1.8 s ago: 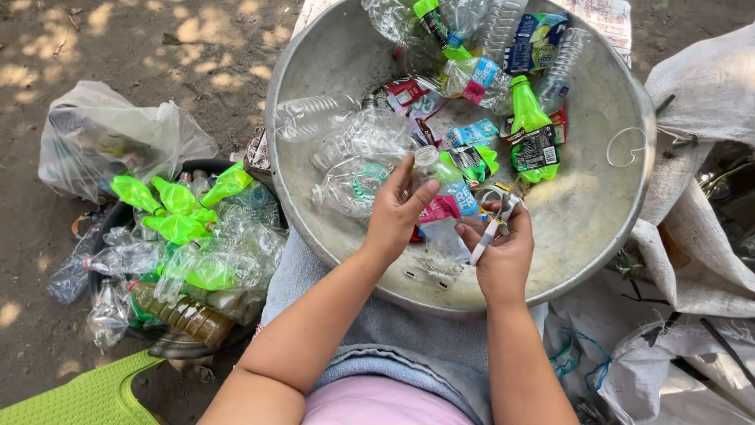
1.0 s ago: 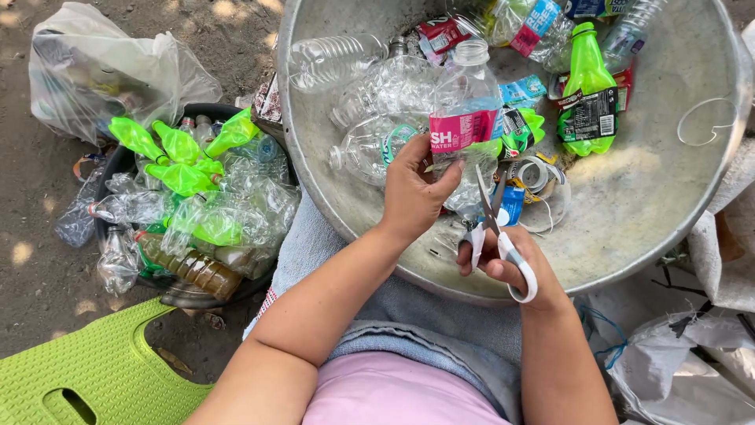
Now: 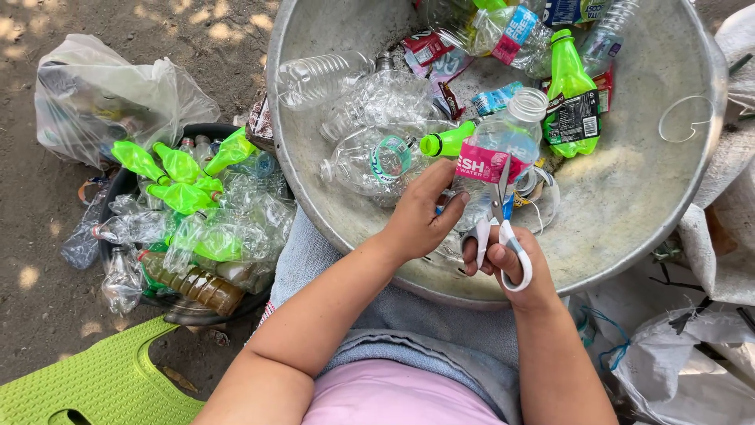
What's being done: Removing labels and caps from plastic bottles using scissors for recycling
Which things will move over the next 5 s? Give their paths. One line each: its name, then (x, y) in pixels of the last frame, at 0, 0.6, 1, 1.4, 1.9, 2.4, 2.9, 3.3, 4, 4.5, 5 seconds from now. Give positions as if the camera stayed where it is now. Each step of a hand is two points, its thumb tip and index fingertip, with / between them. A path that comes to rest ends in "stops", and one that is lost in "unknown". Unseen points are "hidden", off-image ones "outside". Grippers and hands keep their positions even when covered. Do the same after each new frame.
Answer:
white-handled scissors: (498, 220) (496, 214) (498, 214) (513, 215) (573, 226) (585, 221) (590, 227) (597, 221) (601, 225) (612, 226) (574, 208)
clear plastic water bottle: (495, 159) (491, 156) (494, 157) (487, 153) (519, 192) (522, 194) (507, 189) (473, 158) (352, 132) (336, 138) (336, 138)
pink and blue bottle label: (492, 165) (490, 159) (492, 162) (485, 161) (513, 194) (516, 197) (502, 198) (510, 204) (511, 205) (505, 203) (505, 203)
green soda bottle: (460, 141) (460, 141) (460, 141) (460, 141) (460, 141) (460, 141) (460, 141) (460, 141) (460, 141) (492, 131) (660, 125)
black Mountain Dew label: (494, 135) (494, 135) (494, 135) (494, 135) (494, 135) (494, 135) (494, 135) (494, 135) (494, 135) (499, 133) (563, 168)
left hand: (463, 192)/(471, 164) (466, 194)/(464, 166) (465, 194)/(465, 168) (459, 191)/(460, 165) (474, 220)/(487, 188) (476, 220)/(494, 196) (464, 196)/(468, 186) (439, 180)/(449, 177) (372, 155)/(298, 125) (429, 155)/(429, 127) (494, 143)/(538, 72)
right hand: (497, 250)/(469, 255) (482, 239)/(476, 252) (497, 249)/(473, 248) (492, 255)/(480, 247) (494, 211)/(555, 206) (511, 206)/(562, 208) (518, 219)/(560, 206) (525, 222)/(562, 205) (528, 227)/(576, 215) (536, 223)/(581, 209) (509, 220)/(557, 195)

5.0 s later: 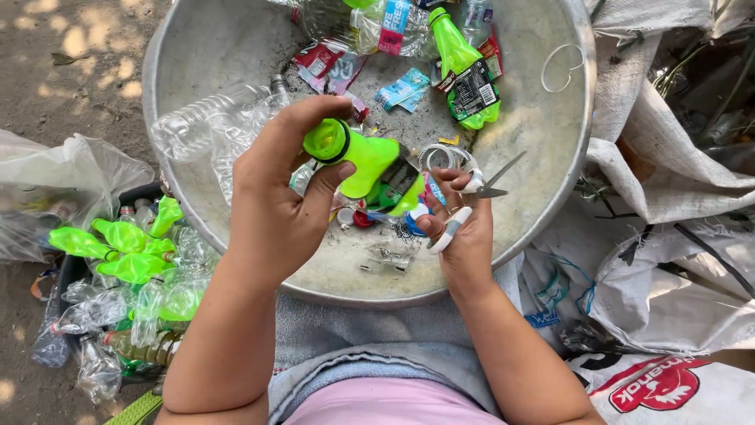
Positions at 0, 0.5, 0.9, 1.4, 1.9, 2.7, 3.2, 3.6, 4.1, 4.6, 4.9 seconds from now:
white-handled scissors: (471, 197) (466, 200) (425, 219) (378, 263) (380, 245) (382, 251) (381, 253) (389, 245) (389, 250) (451, 218) (451, 215)
green soda bottle: (372, 165) (396, 155) (374, 170) (287, 162) (322, 153) (305, 157) (322, 157) (348, 155) (287, 162) (386, 160) (408, 181)
black Mountain Dew label: (395, 187) (404, 199) (375, 208) (308, 193) (341, 190) (324, 197) (336, 204) (351, 212) (312, 201) (365, 215) (376, 225)
left hand: (346, 172)/(345, 102) (376, 195)/(374, 156) (365, 204)/(377, 178) (298, 184)/(307, 170) (327, 191)/(332, 161) (315, 191)/(344, 169) (328, 195)/(363, 185) (338, 197)/(366, 199) (278, 189)/(333, 169) (379, 232)/(361, 166) (408, 263)/(369, 167)
right hand: (416, 226)/(453, 189) (413, 217)/(442, 197) (384, 239)/(412, 200) (407, 312)/(363, 298) (399, 278)/(370, 287) (383, 276)/(390, 285) (393, 277)/(390, 289) (415, 279)/(396, 287) (448, 273)/(383, 296) (399, 244)/(426, 219) (402, 246)/(424, 215)

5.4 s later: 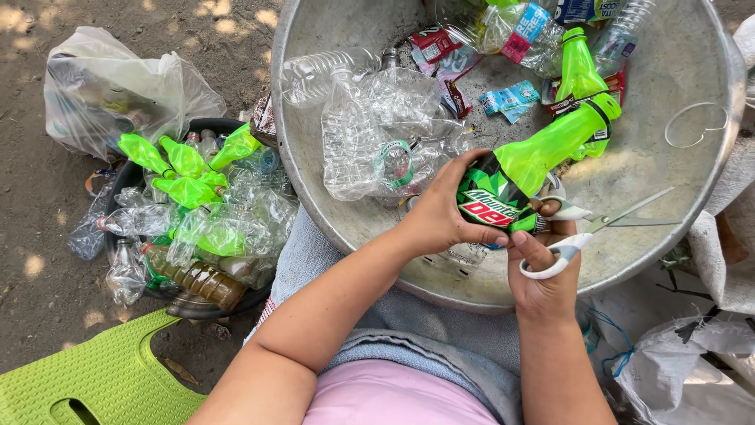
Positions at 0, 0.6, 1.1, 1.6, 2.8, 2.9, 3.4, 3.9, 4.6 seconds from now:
white-handled scissors: (586, 228) (578, 224) (590, 238) (626, 245) (576, 263) (580, 278) (549, 266) (572, 248) (613, 289)
green soda bottle: (537, 162) (531, 170) (515, 159) (495, 144) (489, 168) (472, 156) (434, 126) (400, 117) (400, 142)
black Mountain Dew label: (493, 198) (514, 211) (513, 213) (486, 189) (502, 219) (497, 208) (511, 225) (475, 235) (475, 235)
left hand: (508, 244)/(490, 147) (490, 216)/(501, 181) (504, 250)/(479, 151) (490, 245)/(453, 149) (471, 185)/(472, 174) (460, 174)/(460, 164) (423, 144)/(421, 131) (398, 150)/(404, 95) (569, 133)/(540, 114)
right hand: (515, 234)/(546, 209) (507, 227)/(548, 209) (512, 244)/(557, 214) (558, 230)/(602, 221) (515, 225)/(533, 239) (521, 230)/(538, 245) (520, 228)/(540, 240) (528, 230)/(591, 210) (546, 247)/(610, 228)

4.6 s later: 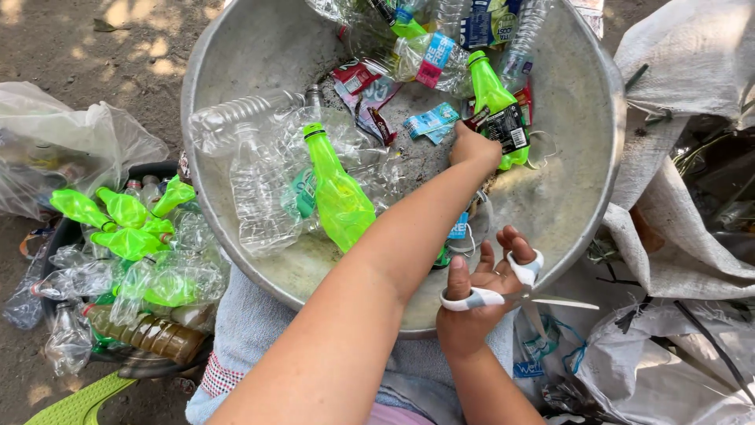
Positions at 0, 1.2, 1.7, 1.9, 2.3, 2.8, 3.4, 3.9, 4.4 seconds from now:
white-handled scissors: (519, 295) (379, 292) (379, 288) (388, 289) (398, 281) (399, 273) (416, 248) (405, 263) (402, 278)
green soda bottle: (497, 112) (334, 167) (373, 182) (381, 222) (384, 237) (393, 222) (369, 155) (343, 161) (395, 235)
black Mountain Dew label: (503, 130) (348, 198) (347, 214) (337, 235) (339, 235) (352, 224) (369, 194) (345, 198) (348, 235)
left hand: (492, 144)/(465, 130) (338, 197)/(361, 165) (338, 242)/(358, 183) (344, 275)/(373, 194) (347, 281)/(375, 203) (360, 265)/(379, 193) (352, 191)/(372, 161) (320, 186)/(365, 164) (357, 269)/(382, 203)
right hand: (458, 263)/(510, 237) (355, 329)/(362, 299) (397, 334)/(362, 324) (416, 316)/(380, 324) (436, 291)/(399, 321) (435, 285)/(401, 312) (435, 277)/(385, 286) (428, 296)/(382, 305) (431, 292)/(402, 321)

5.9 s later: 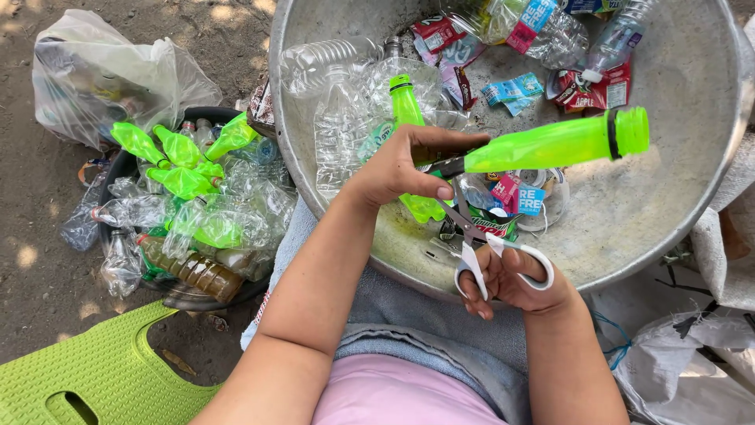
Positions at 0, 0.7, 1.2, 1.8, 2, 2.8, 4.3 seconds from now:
white-handled scissors: (475, 236) (486, 207) (474, 226) (547, 187) (531, 190) (526, 190) (538, 192)
green soda bottle: (525, 153) (506, 99) (516, 123) (532, 120) (537, 140) (541, 147) (528, 135)
black Mountain Dew label: (449, 169) (475, 144) (459, 152) (478, 169) (479, 176) (486, 183) (485, 170)
left hand: (456, 205)/(480, 140) (460, 142)/(473, 124) (448, 165)/(464, 129) (479, 184)/(494, 125) (486, 196)/(508, 134) (491, 201)/(516, 139) (482, 179)/(495, 135)
right hand: (515, 252)/(472, 280) (506, 238)/(456, 255) (515, 243)/(466, 268) (472, 195)/(527, 172) (461, 191)/(510, 159) (475, 188)/(521, 164) (497, 200)/(533, 178)

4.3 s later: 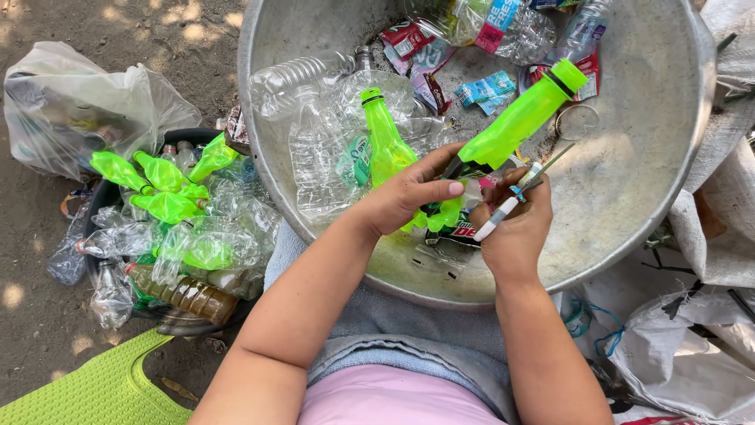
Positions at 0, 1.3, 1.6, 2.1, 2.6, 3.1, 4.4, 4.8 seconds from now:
white-handled scissors: (517, 195) (587, 204) (572, 206) (603, 198) (597, 196) (581, 229) (537, 192) (548, 194)
green soda bottle: (501, 139) (462, 143) (460, 155) (440, 150) (439, 143) (451, 147) stops
black Mountain Dew label: (462, 177) (472, 179) (469, 200) (485, 193) (485, 187) (475, 194) (480, 184) (484, 187)
left hand: (459, 188)/(469, 142) (455, 176)/(447, 134) (455, 178)/(450, 129) (445, 174)/(468, 127) (434, 162)/(457, 133) (460, 205)/(466, 154) (462, 208)/(467, 168) (454, 215)/(465, 180)
right hand: (478, 205)/(510, 181) (510, 200)/(551, 186) (492, 210)/(529, 186) (526, 198)/(559, 183) (527, 185)/(566, 182) (516, 184)/(571, 190) (474, 211)/(510, 190) (484, 208)/(520, 187)

